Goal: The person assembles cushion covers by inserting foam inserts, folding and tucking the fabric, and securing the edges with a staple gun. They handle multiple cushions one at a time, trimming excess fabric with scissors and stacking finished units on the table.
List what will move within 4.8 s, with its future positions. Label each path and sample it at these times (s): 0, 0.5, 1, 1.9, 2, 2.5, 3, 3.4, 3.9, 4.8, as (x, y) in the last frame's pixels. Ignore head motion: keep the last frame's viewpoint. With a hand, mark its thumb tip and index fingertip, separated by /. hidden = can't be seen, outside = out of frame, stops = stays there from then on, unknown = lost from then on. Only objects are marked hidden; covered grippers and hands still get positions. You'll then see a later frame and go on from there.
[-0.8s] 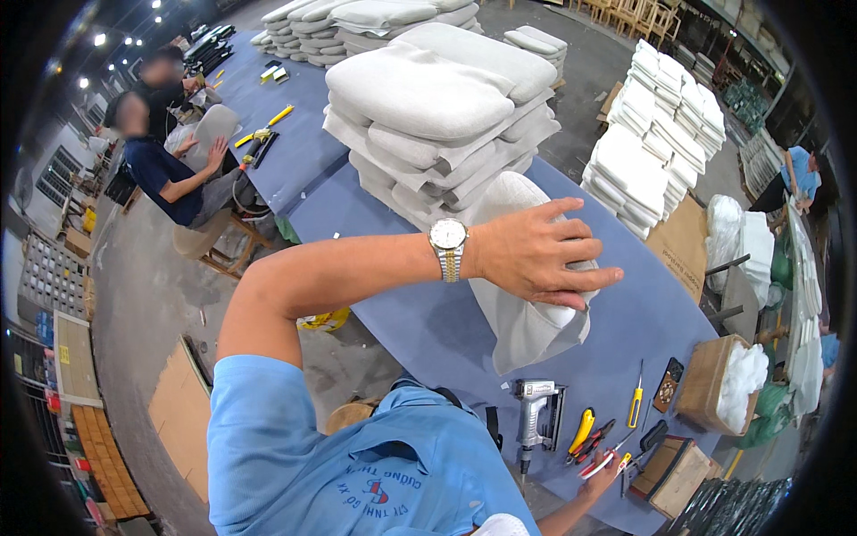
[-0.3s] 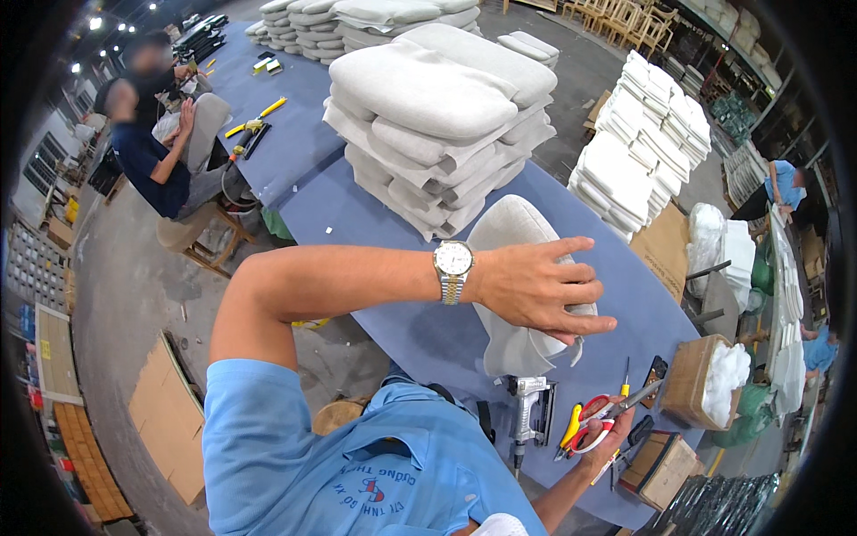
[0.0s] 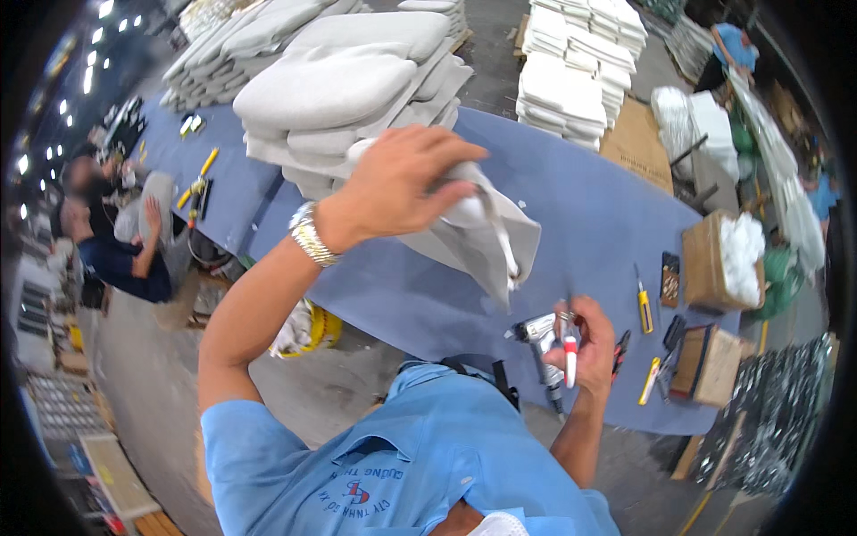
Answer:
grey fabric-covered cushion: (462, 228) (427, 246) (420, 247) (438, 258) (439, 257) (449, 241) (458, 241) (466, 231) (486, 231) (364, 230)
red-and-white handled scissors: (569, 342) (470, 281) (452, 274) (452, 279) (451, 277) (464, 270) (470, 270) (526, 293) (589, 315) (589, 315)
left hand: (466, 195)/(482, 162) (392, 214)/(378, 211) (384, 217)/(366, 219) (405, 228)/(390, 229) (406, 226)/(390, 228) (429, 206)/(403, 210) (438, 203)/(409, 208) (451, 173)/(424, 181) (522, 188)/(493, 188) (311, 176)/(325, 201)
right hand: (539, 364)/(561, 309) (463, 322)/(472, 278) (448, 313)/(454, 272) (440, 311)/(440, 271) (441, 311)/(443, 272) (451, 304)/(463, 268) (461, 313)/(469, 269) (520, 321)/(533, 289) (513, 239)/(520, 248) (537, 282)/(527, 301)

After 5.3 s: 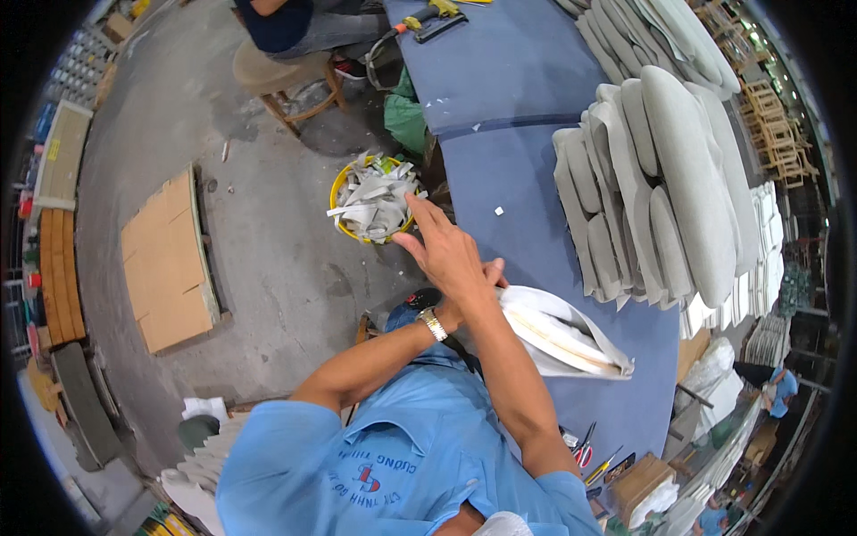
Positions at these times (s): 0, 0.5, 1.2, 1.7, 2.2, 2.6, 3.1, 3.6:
grey fabric-covered cushion: (556, 335) (575, 362) (614, 367) (607, 395) (560, 329) (588, 367) stops
small black case: (620, 468) (620, 468) (620, 468) (620, 468) (597, 493) (621, 496) (623, 494) (612, 496)
left hand: (505, 266)/(504, 289) (554, 356)/(572, 324) (640, 343)/(643, 326) (567, 413)/(590, 388) (501, 347)/(513, 317) (611, 437)/(634, 410) (604, 487)/(631, 464) (620, 484)/(639, 470)
right hand: (411, 236)/(420, 207) (600, 394)/(599, 384) (552, 439)/(560, 438) (565, 486)/(566, 488) (576, 480)/(579, 490) (598, 486)/(610, 485) (595, 486)/(625, 494) (595, 490)/(611, 464)

